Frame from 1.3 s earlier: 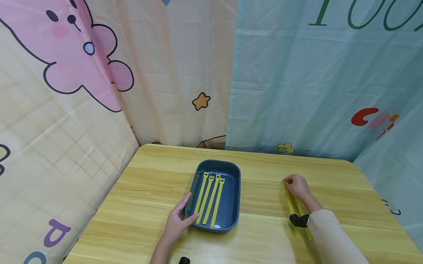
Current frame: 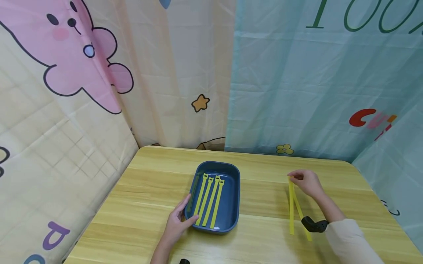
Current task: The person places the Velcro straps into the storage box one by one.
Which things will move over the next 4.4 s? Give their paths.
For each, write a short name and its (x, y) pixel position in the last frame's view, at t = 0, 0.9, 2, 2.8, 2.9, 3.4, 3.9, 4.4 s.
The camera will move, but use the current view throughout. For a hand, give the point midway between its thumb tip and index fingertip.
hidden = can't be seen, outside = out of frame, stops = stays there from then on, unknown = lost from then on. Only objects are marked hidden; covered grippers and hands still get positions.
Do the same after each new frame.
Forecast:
yellow Velcro strap: (291, 206) (294, 204) (280, 196) (259, 181) (256, 180) (236, 188) (223, 207) (224, 204)
right hand: (290, 179) (293, 176) (279, 176) (264, 162) (261, 160) (243, 168) (226, 187) (226, 181)

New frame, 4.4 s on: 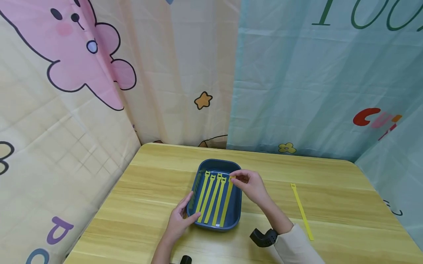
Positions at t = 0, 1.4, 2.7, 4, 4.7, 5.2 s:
right hand: (229, 179) (228, 174) (235, 170) (291, 182) (294, 185) (293, 187)

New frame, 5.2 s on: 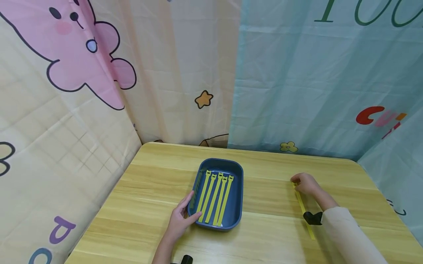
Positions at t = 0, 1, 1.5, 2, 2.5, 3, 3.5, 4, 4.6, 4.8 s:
yellow Velcro strap: (303, 209) (298, 210) (295, 208) (295, 203) (294, 198) (295, 193) (298, 191) (296, 182) (275, 174) (270, 170)
right hand: (294, 186) (294, 187) (294, 183) (294, 177) (296, 173) (300, 169) (304, 168) (302, 166) (284, 157) (279, 154)

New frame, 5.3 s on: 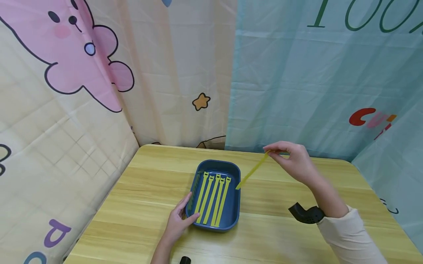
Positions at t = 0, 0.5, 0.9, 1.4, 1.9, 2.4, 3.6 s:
yellow Velcro strap: (252, 171) (237, 187) (231, 204) stops
right hand: (266, 154) (245, 169) (236, 186) (235, 184) (230, 181) stops

